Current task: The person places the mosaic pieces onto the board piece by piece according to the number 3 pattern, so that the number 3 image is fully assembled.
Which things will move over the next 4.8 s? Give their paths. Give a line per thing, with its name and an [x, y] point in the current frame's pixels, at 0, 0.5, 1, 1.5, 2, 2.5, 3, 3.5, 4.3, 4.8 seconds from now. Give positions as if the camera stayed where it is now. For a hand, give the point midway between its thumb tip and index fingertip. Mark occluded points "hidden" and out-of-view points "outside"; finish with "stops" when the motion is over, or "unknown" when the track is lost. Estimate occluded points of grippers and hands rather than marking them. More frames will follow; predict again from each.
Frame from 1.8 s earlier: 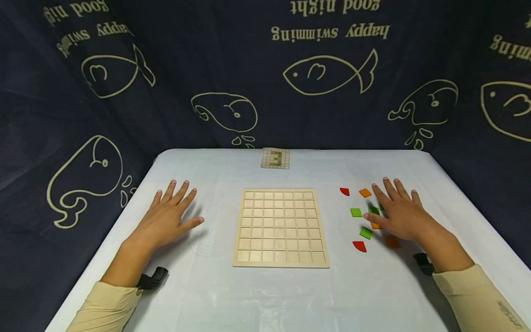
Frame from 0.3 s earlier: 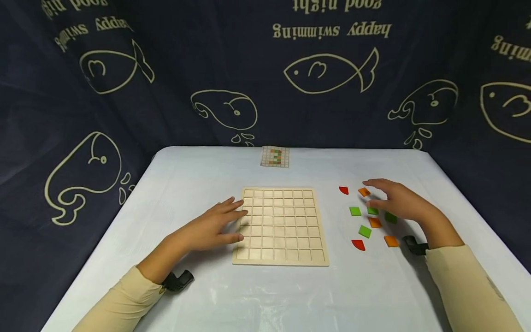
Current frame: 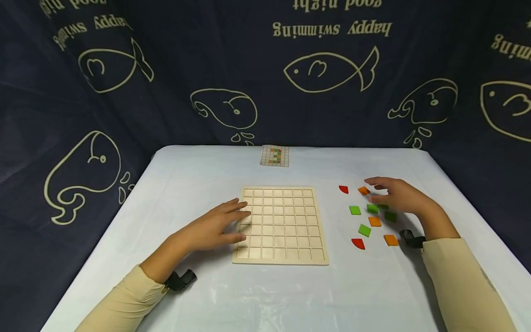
left hand: [247, 227] [250, 233] [247, 241] [244, 244] stops

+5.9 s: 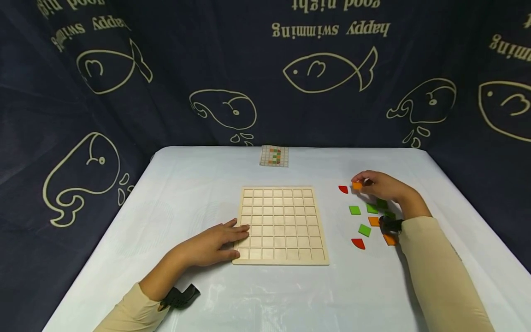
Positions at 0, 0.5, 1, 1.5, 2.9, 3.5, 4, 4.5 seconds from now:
orange square tile: [357, 185] [336, 181] [316, 180] [302, 182] [275, 189] [268, 195] [267, 198] [267, 200]
right hand: [358, 187] [338, 182] [318, 181] [302, 182] [276, 190] [267, 197] [266, 200] [266, 201]

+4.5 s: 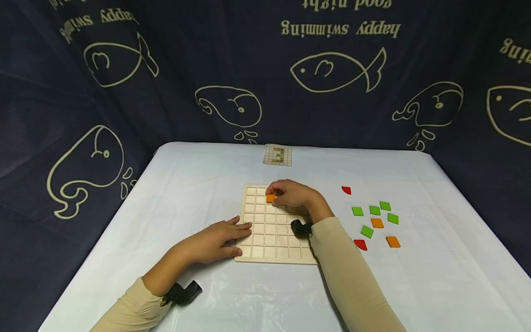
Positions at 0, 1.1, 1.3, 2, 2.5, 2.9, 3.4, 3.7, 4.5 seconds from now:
right hand: [270, 200] [269, 201] [269, 201] [270, 200] [272, 196] [279, 192] [301, 193] [317, 194] [358, 204]

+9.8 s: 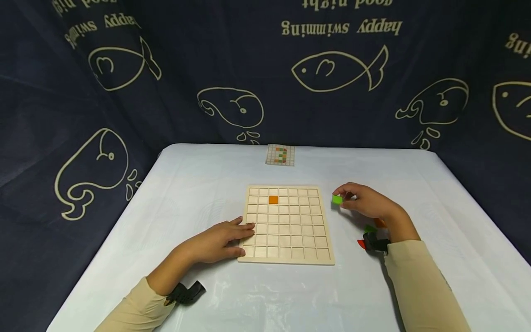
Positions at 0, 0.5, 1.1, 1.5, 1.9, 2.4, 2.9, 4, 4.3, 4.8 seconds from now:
green square tile: [337, 199] [324, 198] [310, 195] [301, 195] [294, 194] [287, 196] [285, 199] stops
right hand: [339, 201] [326, 199] [312, 195] [302, 195] [295, 194] [288, 197] [285, 200] stops

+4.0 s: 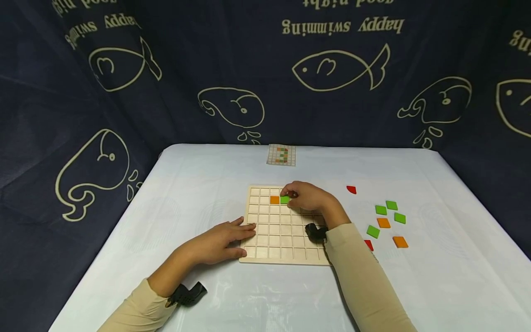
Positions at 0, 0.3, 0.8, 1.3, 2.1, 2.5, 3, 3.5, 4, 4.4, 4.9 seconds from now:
right hand: [285, 202] [285, 202] [285, 201] [291, 195] [332, 186] [349, 186] [352, 189] stops

